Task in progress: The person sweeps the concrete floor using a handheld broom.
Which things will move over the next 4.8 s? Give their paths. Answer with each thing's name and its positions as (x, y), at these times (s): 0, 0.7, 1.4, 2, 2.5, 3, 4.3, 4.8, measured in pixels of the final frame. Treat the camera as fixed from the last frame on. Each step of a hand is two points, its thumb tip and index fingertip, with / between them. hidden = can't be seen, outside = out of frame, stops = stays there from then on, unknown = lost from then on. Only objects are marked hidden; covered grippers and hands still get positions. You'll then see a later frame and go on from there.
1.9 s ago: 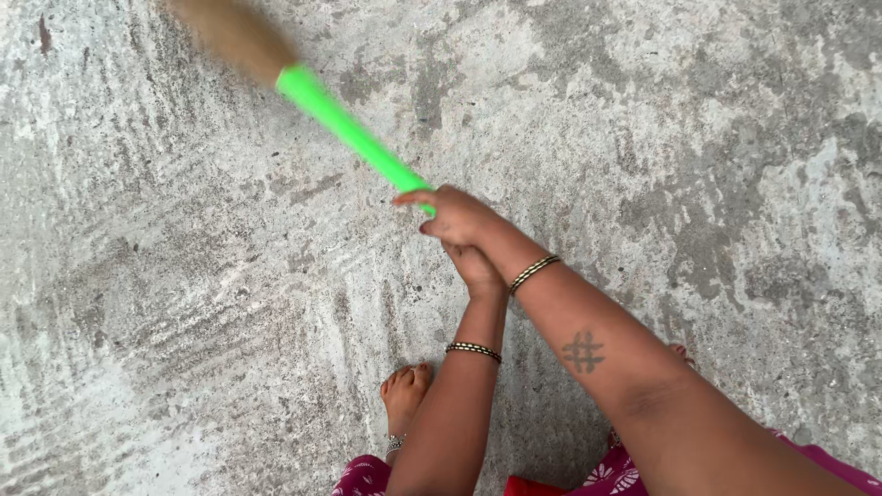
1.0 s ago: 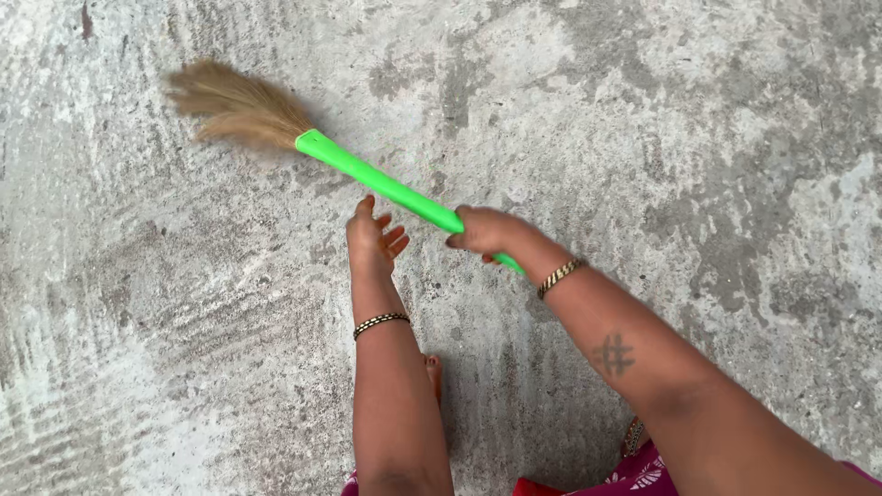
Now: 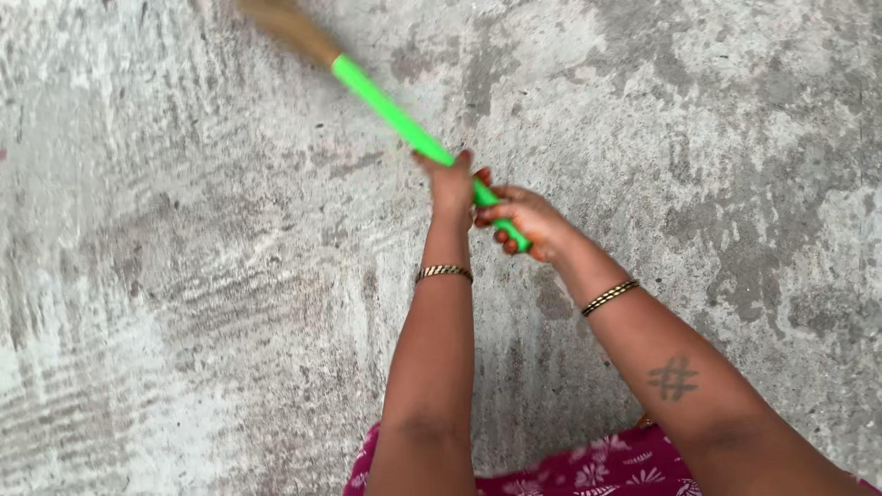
grass broom with green handle: (367, 90) (392, 62) (374, 69) (323, 122) (516, 66) (576, 32) (497, 24) (423, 79)
left hand: (468, 155)/(413, 154) (466, 142)/(419, 134) (438, 158)/(392, 153) (413, 176)/(375, 180) (508, 182)/(483, 152) (558, 145)/(525, 104) (523, 140)/(487, 111) (462, 191)/(432, 165)
right hand: (483, 215)/(480, 200) (480, 191)/(470, 187) (463, 206)/(455, 194) (450, 218)/(445, 221) (492, 233)/(485, 225) (542, 213)/(531, 197) (530, 204)/(511, 192) (460, 237)/(446, 235)

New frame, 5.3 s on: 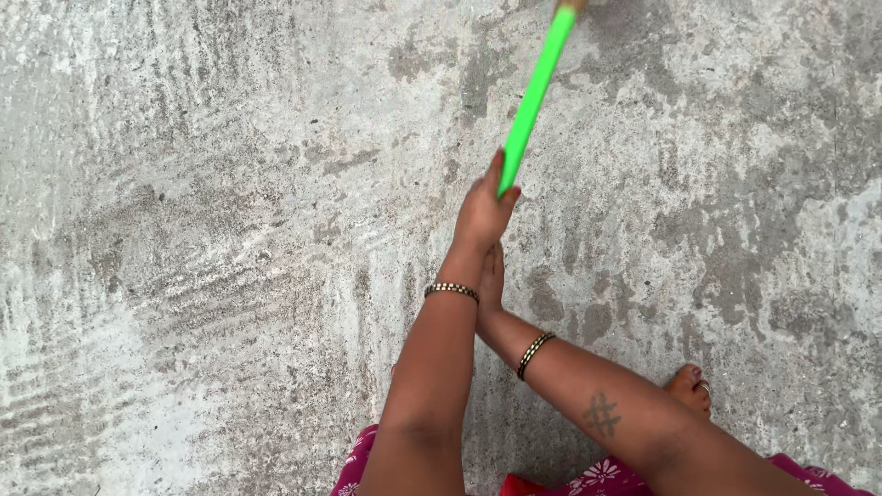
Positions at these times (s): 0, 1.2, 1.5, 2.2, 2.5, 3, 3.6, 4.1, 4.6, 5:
grass broom with green handle: (551, 50) (309, 92) (568, 41) (603, 36) (527, 57) (564, 28) (389, 28) (302, 91) (252, 184) (216, 123)
left hand: (513, 190)/(492, 148) (408, 193)/(369, 187) (536, 183)/(517, 143) (578, 166)/(555, 123) (534, 181)/(504, 153) (570, 162)/(533, 120) (463, 170)/(420, 141) (398, 189)/(360, 178) (389, 210)/(343, 223) (371, 176)/(329, 174)
right hand: (488, 241)/(472, 231) (440, 236)/(426, 234) (513, 235)/(491, 237) (557, 218)/(535, 209) (532, 226)/(511, 223) (568, 201)/(551, 190) (482, 206)/(464, 197) (417, 222)/(408, 214) (419, 226)/(416, 230) (391, 213)/(388, 199)

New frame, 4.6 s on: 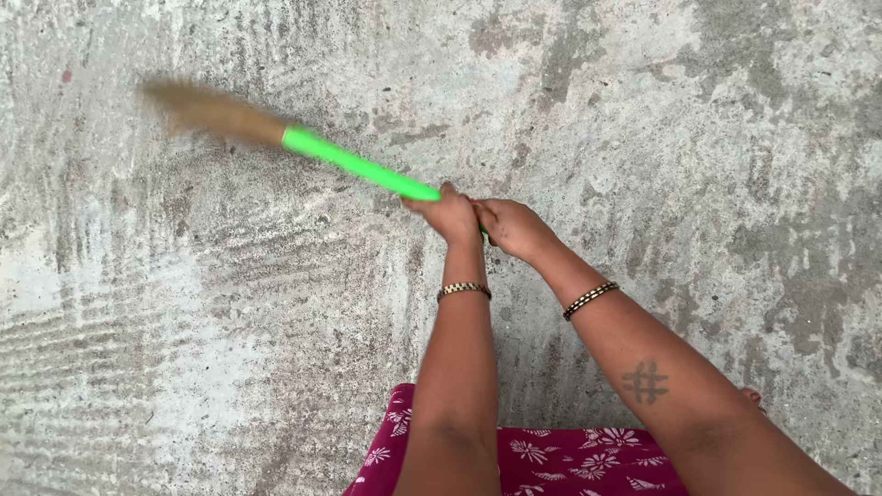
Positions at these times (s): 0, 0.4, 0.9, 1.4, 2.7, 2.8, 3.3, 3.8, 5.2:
grass broom with green handle: (320, 147) (296, 82) (392, 38) (434, 127) (410, 141) (444, 99) (359, 164) (294, 124) (690, 30)
left hand: (448, 189)/(400, 197) (437, 152)/(394, 146) (484, 150)/(439, 128) (541, 218)/(487, 208) (532, 198)/(472, 202) (541, 178)/(476, 166) (476, 182)/(421, 198) (435, 165)/(380, 167) (645, 163)/(621, 117)
right hand: (478, 208)/(473, 213) (455, 192)/(452, 178) (492, 191)/(488, 179) (557, 256)/(560, 239) (565, 257)/(559, 243) (559, 251)/(555, 243) (534, 245)/(524, 223) (476, 229)/(463, 199) (572, 211)/(594, 201)

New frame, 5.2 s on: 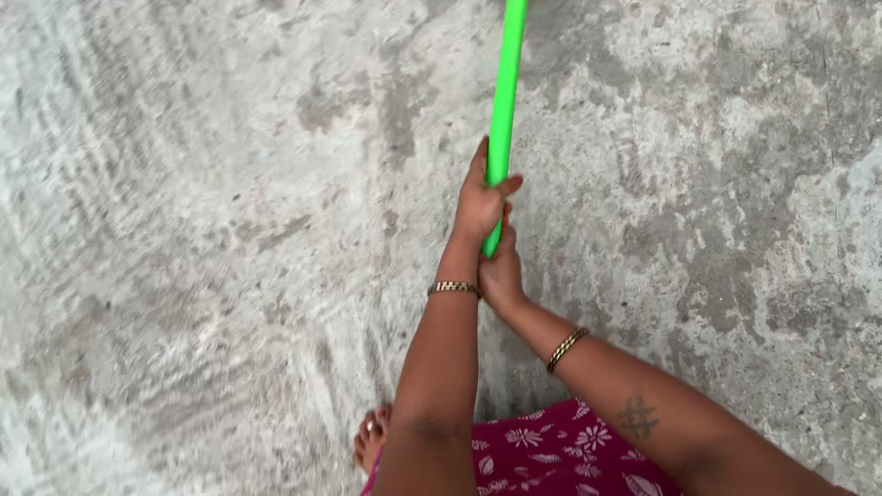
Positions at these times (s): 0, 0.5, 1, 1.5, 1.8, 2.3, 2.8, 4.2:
grass broom with green handle: (513, 33) (503, 60) (522, 101) outside outside outside outside outside
left hand: (516, 182)/(482, 138) (549, 150)/(484, 99) (590, 275)/(523, 236) (852, 359)/(790, 326) outside/(837, 218) outside/(817, 147) outside outside
right hand: (469, 244)/(489, 224) (503, 240)/(518, 194) (563, 374)/(602, 288) outside outside outside outside outside

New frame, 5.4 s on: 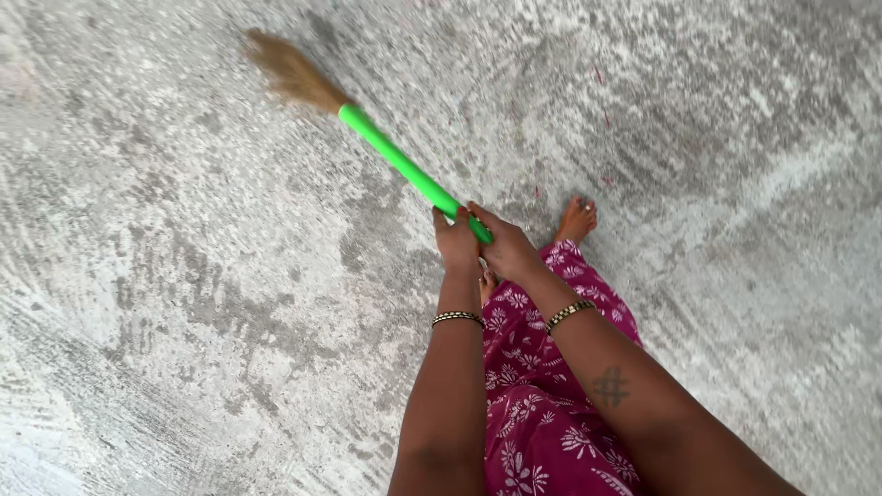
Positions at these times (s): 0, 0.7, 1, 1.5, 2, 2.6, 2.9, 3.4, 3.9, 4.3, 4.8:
grass broom with green handle: (368, 130) (399, 82) outside outside outside outside outside outside outside outside outside
left hand: (463, 209)/(437, 206) (501, 145)/(474, 148) (592, 58)/(557, 54) (521, 77)/(488, 83) (541, 30)/(521, 33) outside outside outside outside outside outside
right hand: (476, 244)/(467, 204) (520, 159)/(508, 143) (595, 92)/(600, 67) (551, 81)/(538, 59) (544, 35)/(538, 25) outside outside outside outside outside outside

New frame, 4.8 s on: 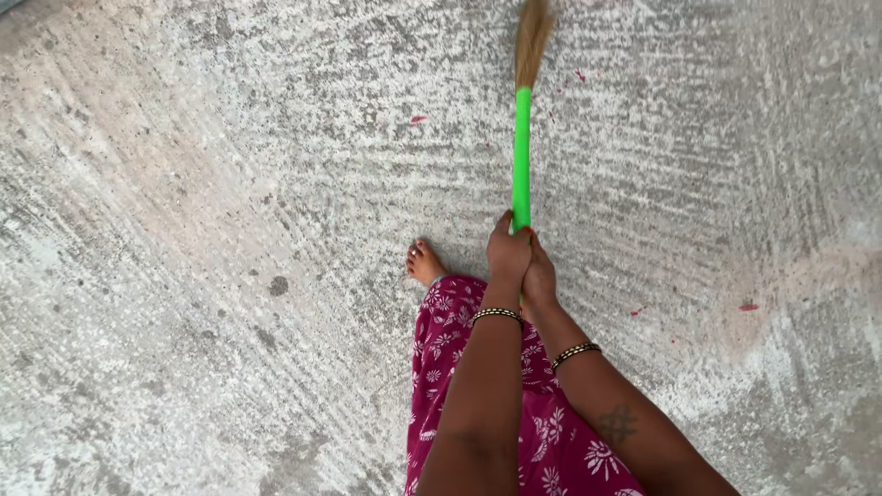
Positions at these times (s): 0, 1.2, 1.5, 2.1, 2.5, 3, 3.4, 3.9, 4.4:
grass broom with green handle: (522, 120) (293, 66) outside outside (277, 35) (343, 28) (129, 126) (182, 239) (182, 136)
left hand: (520, 225)/(502, 207) (398, 153)/(370, 160) (491, 86)/(460, 78) (450, 72)/(417, 69) (373, 94)/(351, 108) (424, 123)/(401, 123) (254, 179)/(243, 185) (264, 279)/(256, 287) (245, 204)/(239, 197)
right hand: (521, 240)/(519, 226) (409, 179)/(408, 165) (479, 91)/(477, 89) (444, 75)/(441, 66) (375, 96)/(373, 97) (379, 132)/(370, 128) (241, 178)/(247, 178) (249, 290)/(264, 294) (265, 213)/(264, 224)

